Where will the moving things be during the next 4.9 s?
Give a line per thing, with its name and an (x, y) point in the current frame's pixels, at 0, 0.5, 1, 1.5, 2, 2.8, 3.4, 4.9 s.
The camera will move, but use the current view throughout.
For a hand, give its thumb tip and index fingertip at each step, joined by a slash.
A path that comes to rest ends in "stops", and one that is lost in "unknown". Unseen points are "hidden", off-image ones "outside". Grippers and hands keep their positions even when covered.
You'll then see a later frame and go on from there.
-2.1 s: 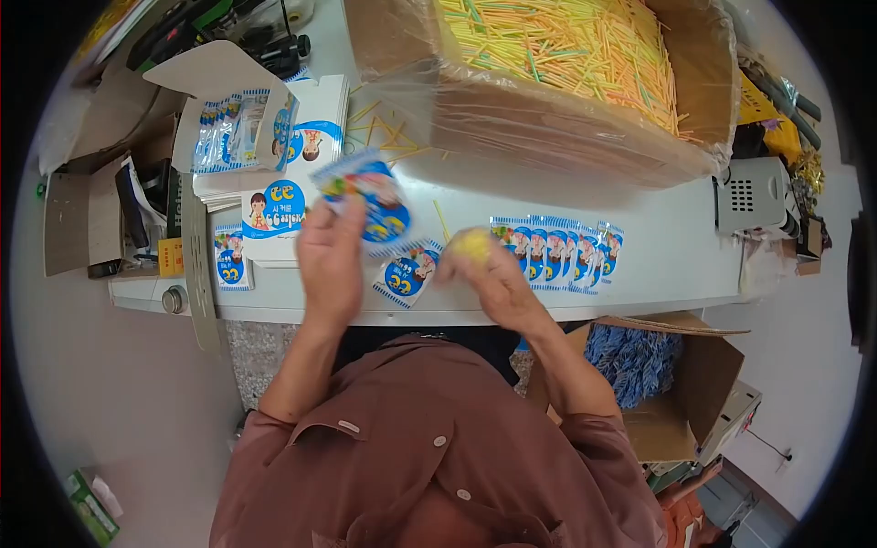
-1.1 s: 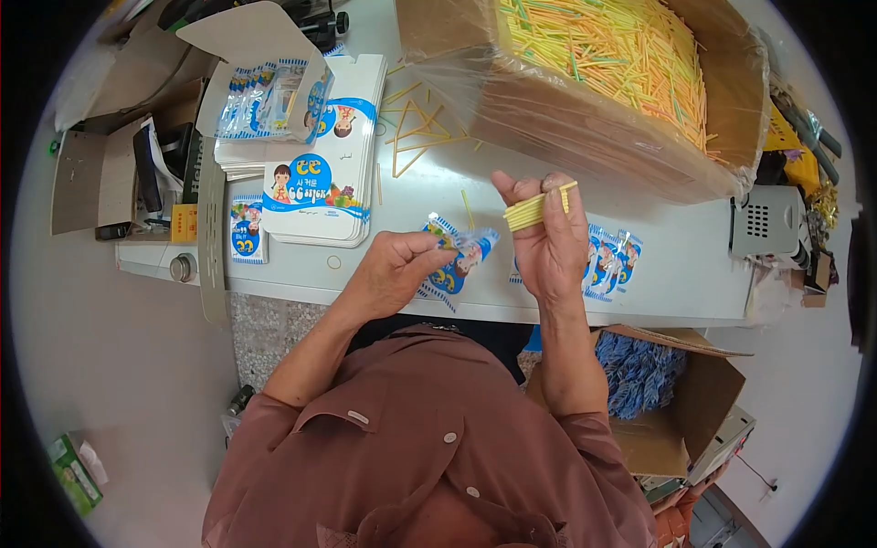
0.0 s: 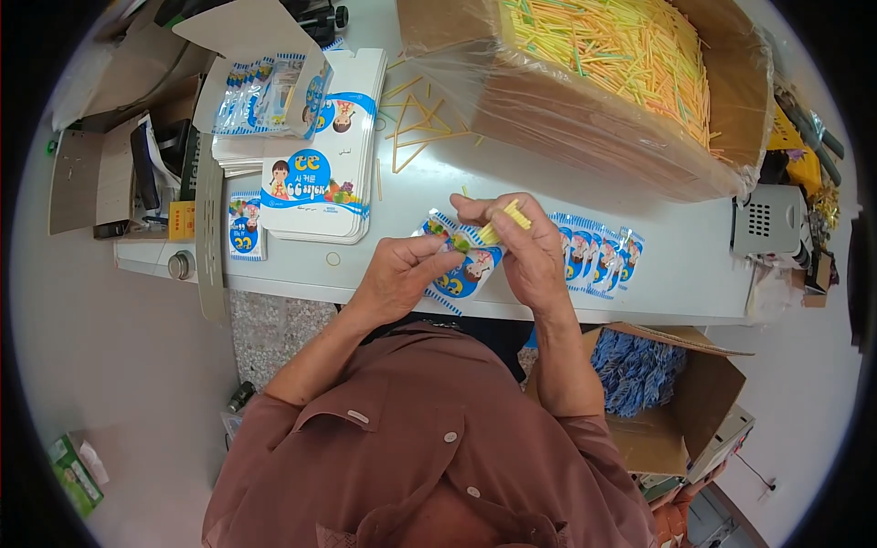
blue and white candy pouch: (463, 267) (454, 263) (440, 244) (474, 251) (497, 264) (559, 242) (568, 242) (568, 242)
bundle of yellow candy sticks: (503, 223) (477, 239) (458, 208) (471, 237) hidden hidden hidden hidden
blue and white candy pouch: (436, 233) (436, 233) (436, 233) (436, 233) (436, 233) (436, 233) (441, 251) (346, 46)
left hand: (454, 261)/(463, 261) (461, 255)/(465, 255) (451, 244)/(449, 225) (464, 266)/(459, 222) (450, 278)/(441, 246) (419, 255)/(403, 240) (425, 252)/(411, 246) (332, 114)/(358, 115)
right hand: (500, 213)/(485, 214) (532, 191)/(521, 183) outside (489, 272)/(490, 261) (496, 272)/(500, 262) (549, 249)/(568, 244) (638, 198)/(648, 196) (633, 24)/(618, 47)

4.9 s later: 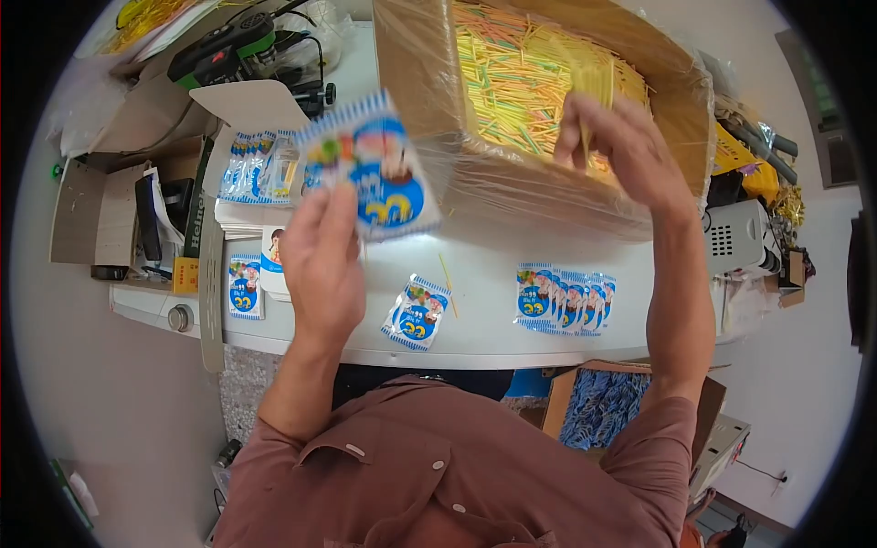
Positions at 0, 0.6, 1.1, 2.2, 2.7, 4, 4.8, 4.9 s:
blue and white candy pouch: (373, 167) (435, 223) (426, 259) (446, 294) (441, 297) (454, 307) (445, 312) (448, 312)
bundle of yellow candy sticks: (591, 96) (484, 279) (487, 276) (503, 263) (496, 264) (482, 271) (450, 314) (452, 311)
left hand: (337, 194)/(358, 195) (416, 240)/(425, 239) (412, 255)/(417, 244) (440, 292)/(445, 294) (443, 294)/(445, 298) (453, 308)/(456, 307) (448, 321)/(448, 292) (446, 322)/(449, 296)
right hand: (579, 98)/(568, 120) (464, 288)/(455, 292) (476, 273)/(471, 269) (531, 240)/(513, 236) (524, 241)/(506, 237) (479, 265)/(464, 262) (472, 314)/(473, 307) (471, 317)/(471, 311)

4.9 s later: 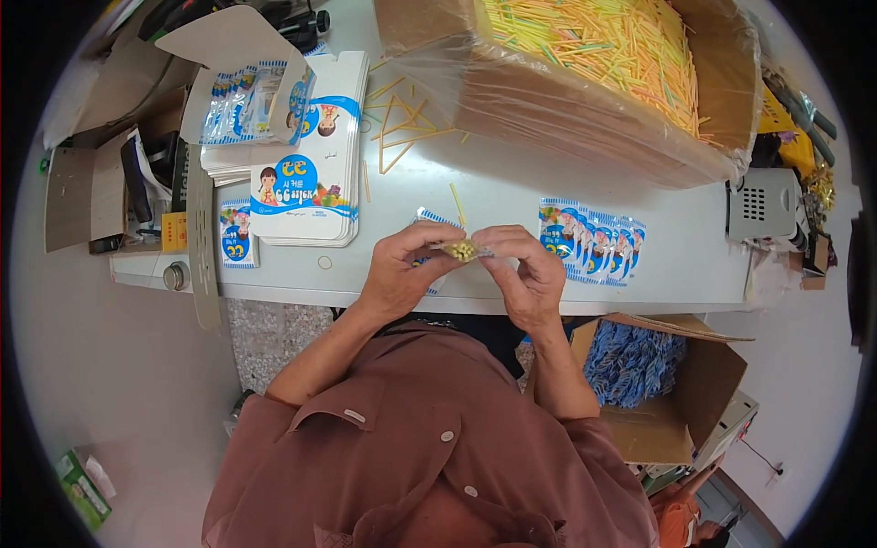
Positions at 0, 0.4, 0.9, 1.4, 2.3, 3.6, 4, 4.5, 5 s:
blue and white candy pouch: (459, 252) (451, 258) (557, 234) stops
blue and white candy pouch: (432, 221) (432, 221) (432, 221) (428, 244) (408, 209) (422, 220) (403, 194) (453, 217) (469, 249)
bundle of yellow candy sticks: hidden hidden hidden hidden outside (502, 214) (519, 207) (531, 208) (543, 189)
left hand: (457, 264)/(460, 234) (458, 270)/(463, 249) (426, 252)/(398, 228) (409, 249)/(393, 244) (394, 234)/(388, 231) (405, 222)/(390, 234) (387, 216)/(386, 203) (446, 217)/(456, 221) (457, 246)/(447, 267)
right hand: (485, 259)/(484, 252) (478, 271)/(483, 252) (552, 240)/(569, 240) (643, 94)/(647, 88) (578, 15)/(577, 13) (491, 212)/(486, 198) (513, 202)/(504, 194) (541, 191)/(527, 184) (561, 178)/(544, 164)

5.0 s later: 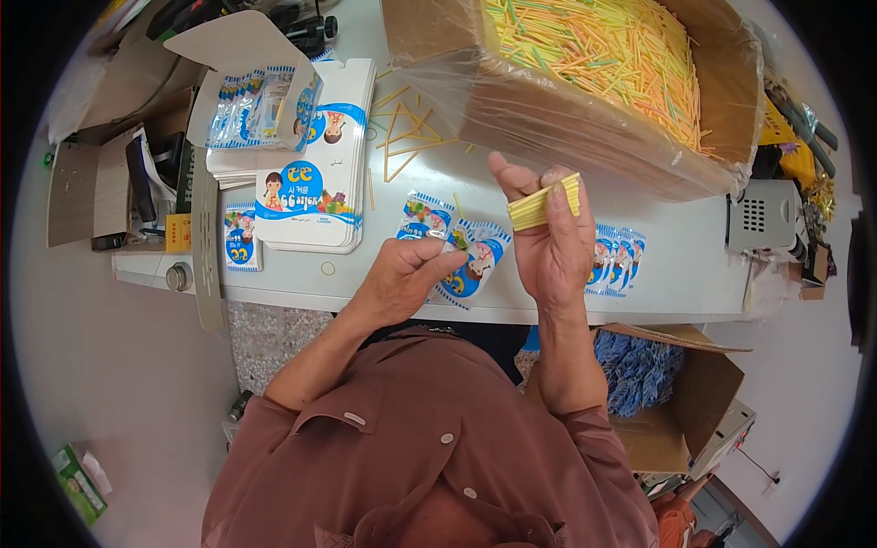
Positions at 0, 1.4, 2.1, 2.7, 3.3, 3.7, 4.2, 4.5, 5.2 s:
blue and white candy pouch: (470, 260) (473, 252) (542, 250) stops
bundle of yellow candy sticks: (544, 203) (476, 248) hidden hidden hidden hidden hidden hidden hidden
blue and white candy pouch: (425, 223) (425, 223) (431, 234) (444, 241) (447, 236) (429, 218) (511, 8) (546, 50) (529, 218)
bundle of multicolored candy sticks: hidden hidden hidden hidden hidden (631, 42) (630, 92) (552, 163) (472, 295)
left hand: (458, 257)/(448, 277) (457, 273)/(454, 238) (413, 257)/(402, 242) (417, 258)/(412, 253) (419, 258)/(413, 253) (406, 245)/(399, 244) (479, 38)/(492, 55) (527, 72)/(551, 97) (498, 227)/(497, 236)
right hand: (561, 192)/(545, 178) (499, 269)/(508, 261) (634, 213)/(639, 210) (602, 68)/(614, 40) (593, 49)/(604, 40) (632, 49)/(640, 48) (621, 103)/(592, 134) (541, 159)/(509, 172) (463, 252)/(442, 273)

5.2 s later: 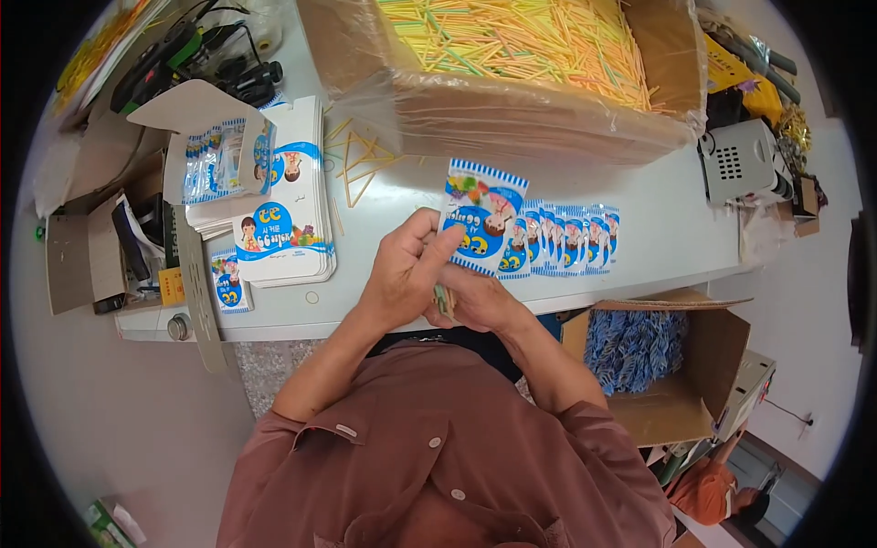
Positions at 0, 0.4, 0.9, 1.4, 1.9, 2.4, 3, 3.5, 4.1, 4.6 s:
blue and white candy pouch: (481, 215) (371, 182) (368, 193) (375, 220) (346, 228) (382, 211) (393, 190) (412, 196) (421, 194) (427, 229)
bundle of multicolored candy sticks: (445, 299) (499, 205) (471, 219) (479, 238) (479, 266) (455, 212) (454, 241) (454, 267) (484, 284) (506, 281)
left hand: (453, 229)/(457, 239) (359, 206)/(370, 208) (358, 218)/(367, 213) (370, 235)/(369, 221) (340, 239)/(343, 219) (376, 221)/(380, 210) (388, 206)/(390, 189) (412, 197)/(436, 194) (431, 205)/(437, 197) (433, 232)/(435, 221)
right hand: (428, 260)/(413, 283) (478, 204)/(466, 216) (473, 202)/(465, 199) (473, 240)/(483, 240) (479, 246)/(465, 246) (446, 215)/(452, 204) (450, 203)/(447, 204) (490, 241)/(475, 236) (513, 266)/(502, 255) (533, 267)/(520, 254)

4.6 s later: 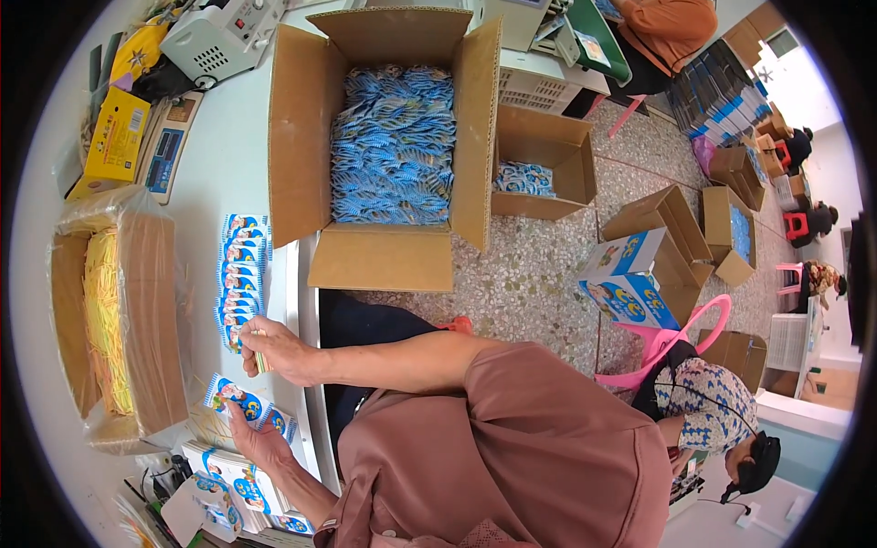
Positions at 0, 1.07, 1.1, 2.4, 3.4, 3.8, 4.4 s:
blue and white candy pouch: (237, 401) (312, 380) (310, 382) (298, 384) (263, 398) (262, 401) (252, 341)
bundle of multicolored candy sticks: (259, 353) (268, 313) (265, 319) (264, 356) (254, 389) (257, 402) hidden
left hand: (230, 406)/(231, 396) (302, 383)/(316, 391) (301, 385)/(315, 391) (289, 387)/(306, 385) (266, 403)/(252, 394) (275, 401)/(256, 394) (262, 347)/(250, 347)
right hand: (241, 335)/(240, 340) (249, 278)/(245, 288) (247, 284)/(242, 294) (249, 324)/(243, 338) (277, 389)/(263, 382) (266, 389)/(260, 385) (224, 304)/(229, 279)

